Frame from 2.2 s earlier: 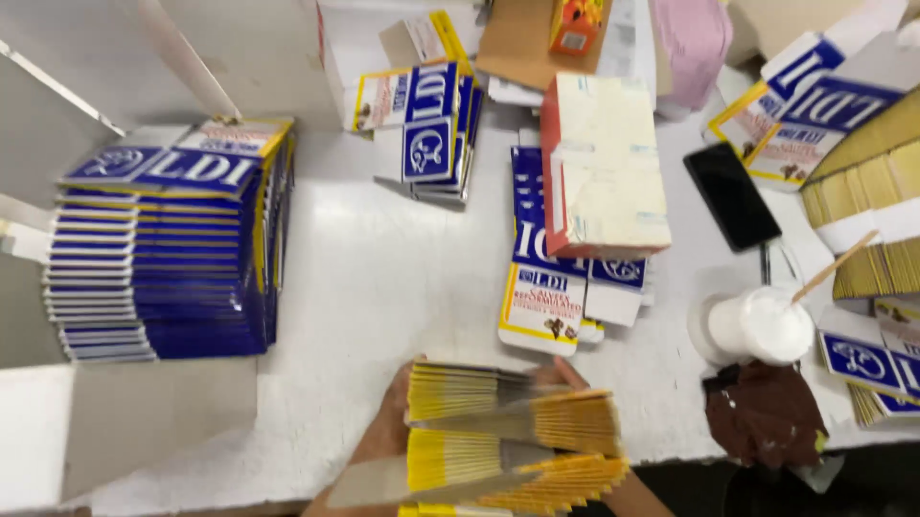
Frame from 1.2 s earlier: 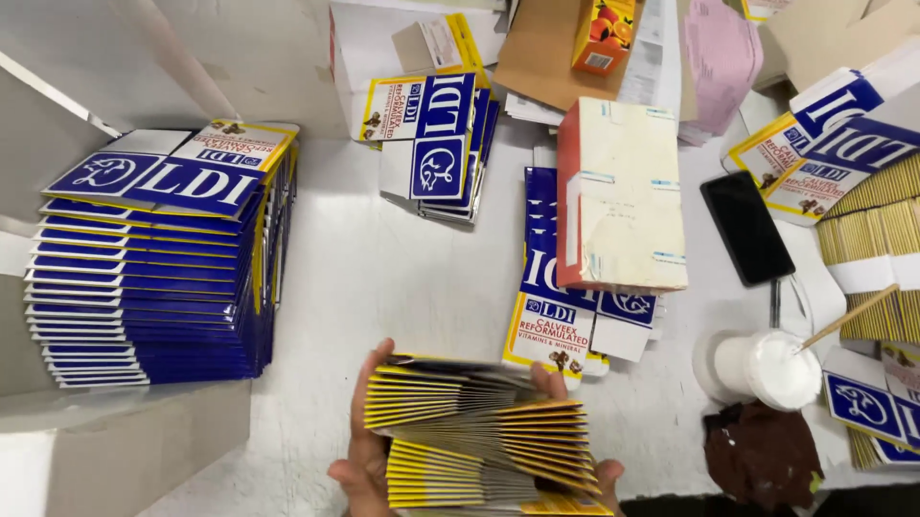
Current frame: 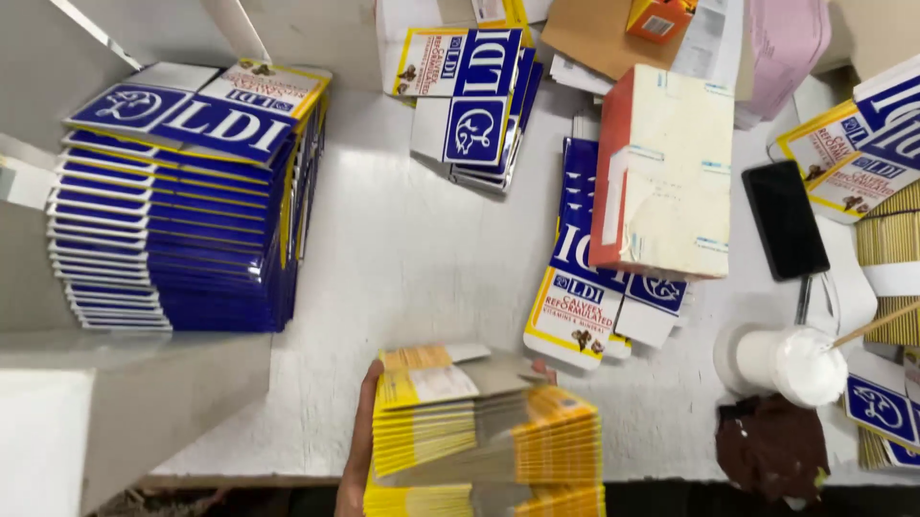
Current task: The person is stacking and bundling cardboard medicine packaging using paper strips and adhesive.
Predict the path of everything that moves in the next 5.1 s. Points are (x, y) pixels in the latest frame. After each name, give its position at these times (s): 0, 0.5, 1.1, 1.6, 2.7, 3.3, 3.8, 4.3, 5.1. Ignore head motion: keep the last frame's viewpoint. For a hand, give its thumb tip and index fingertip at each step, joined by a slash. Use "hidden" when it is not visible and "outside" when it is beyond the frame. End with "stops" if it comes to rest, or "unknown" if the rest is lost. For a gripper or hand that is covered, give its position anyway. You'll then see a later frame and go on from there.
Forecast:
bundle of flat blue-yellow LDI cartons: (486, 435) (484, 454) (482, 459) (475, 456) (512, 429) (473, 473) (476, 457) (483, 459) (474, 449)
left hand: (367, 434)/(396, 381) (378, 376)/(408, 391) (379, 382)/(414, 397) outside/(402, 473) (446, 381)/(433, 336) outside/(423, 430) (392, 464)/(374, 393) (385, 472)/(389, 437) (369, 385)/(391, 377)

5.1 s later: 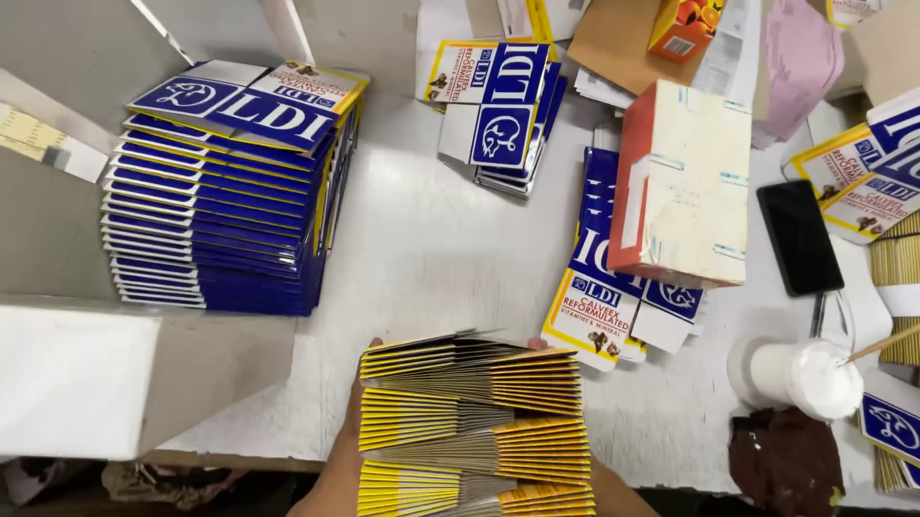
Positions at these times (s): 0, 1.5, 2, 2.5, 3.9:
bundle of flat blue-yellow LDI cartons: (474, 428) (485, 485) (524, 494) (513, 450) (470, 469)
left hand: (375, 359)/(396, 354) (447, 465)/(443, 410) outside/(380, 439) outside/(395, 388) (435, 503)/(403, 394)
right hand: (548, 381)/(536, 358) outside/(518, 410) (575, 454)/(575, 394) (553, 469)/(558, 418) (516, 506)/(530, 411)

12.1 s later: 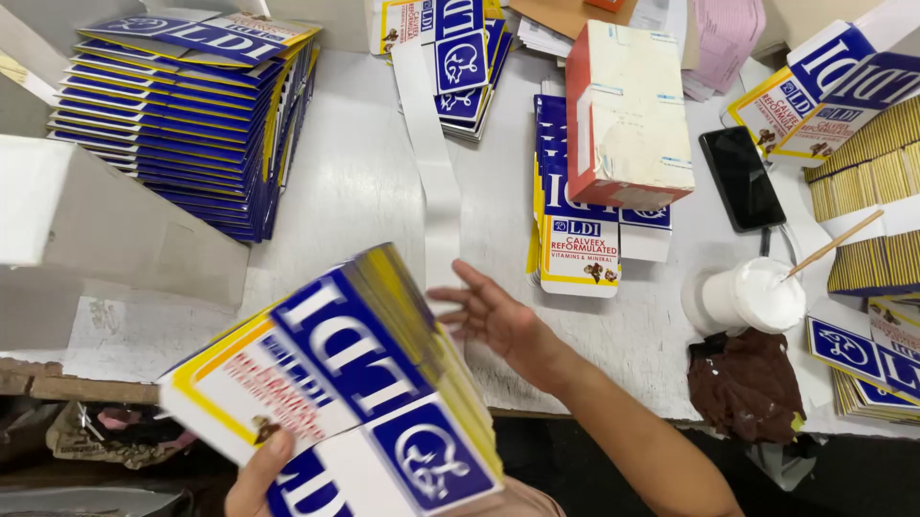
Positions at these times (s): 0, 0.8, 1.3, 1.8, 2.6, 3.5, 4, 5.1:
bundle of flat blue-yellow LDI cartons: hidden (426, 354) (457, 343) (461, 358) (456, 364) (457, 348) (440, 344) (445, 347)
right hand: (515, 323)/(460, 262) (483, 387)/(400, 270) (536, 403)/(553, 253) (502, 410)/(571, 277) (517, 442)/(545, 278) (500, 373)/(505, 275) (497, 344)/(479, 312) (477, 345)/(467, 300)

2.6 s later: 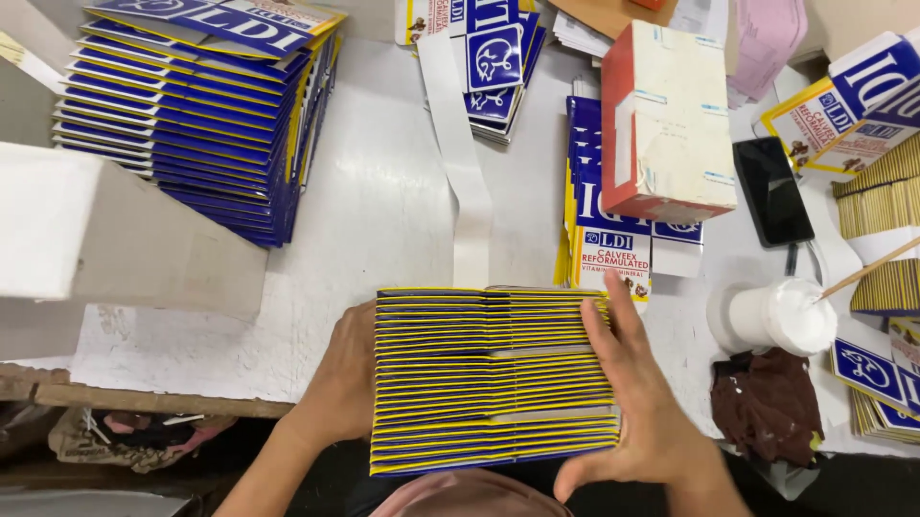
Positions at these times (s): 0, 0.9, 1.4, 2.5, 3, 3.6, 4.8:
bundle of flat blue-yellow LDI cartons: (493, 378) (492, 360) (466, 350) (475, 356) (447, 364) (466, 360) (479, 254)
left hand: (425, 383)/(410, 311) (412, 383)/(404, 303) (386, 434)/(350, 294) (394, 428)/(393, 300) (358, 420)/(362, 304) (417, 370)/(414, 298) (433, 342)/(423, 298)
right hand: (568, 470)/(603, 296) (541, 390)/(553, 287) (518, 348)/(500, 313) (501, 350)/(490, 301) (527, 377)/(530, 287) (538, 390)/(526, 263) (494, 201)/(489, 204)

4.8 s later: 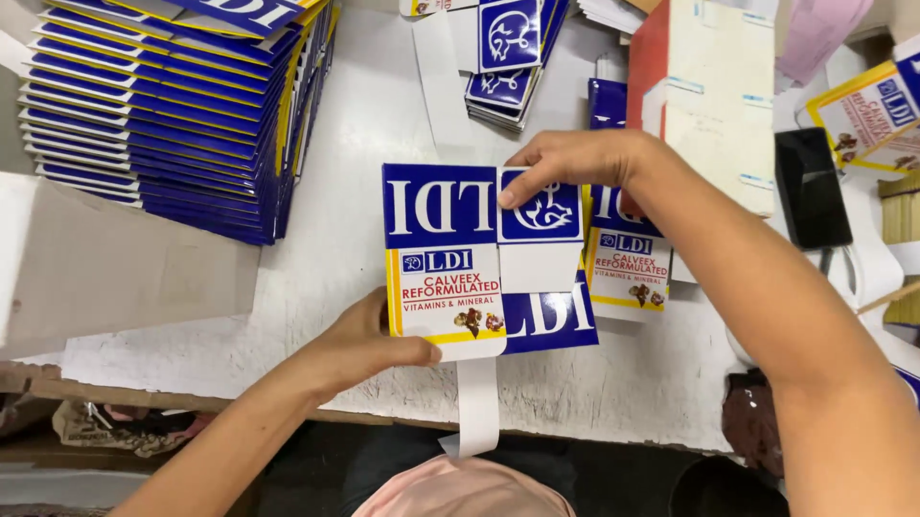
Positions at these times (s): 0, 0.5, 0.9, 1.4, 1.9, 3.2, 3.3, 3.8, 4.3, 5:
bundle of flat blue-yellow LDI cartons: (486, 261) (482, 267) (484, 312) (472, 342) (479, 309) (471, 263) (473, 270) (462, 267) (465, 269) (473, 276)
long white paper strip: (477, 395) (477, 395) (477, 395) (477, 395) (477, 395) (477, 395) (477, 395) (477, 395) (475, 425) (475, 293)
left hand: (431, 356)/(426, 303) (432, 359)/(384, 273) (427, 391)/(417, 298) (415, 345)/(406, 286) (422, 359)/(414, 287) (415, 365)/(458, 191) (413, 364)/(457, 191) (439, 363)/(451, 190) (433, 362)/(445, 189) (456, 350)/(446, 174)
right hand: (505, 205)/(501, 205) (498, 216)/(500, 215) (558, 347)/(531, 225) (538, 371)/(535, 250) (544, 344)/(540, 220) (491, 237)/(490, 178) (482, 285)/(471, 196) (480, 371)/(475, 295) (491, 449)/(465, 432) (466, 250)/(479, 236)

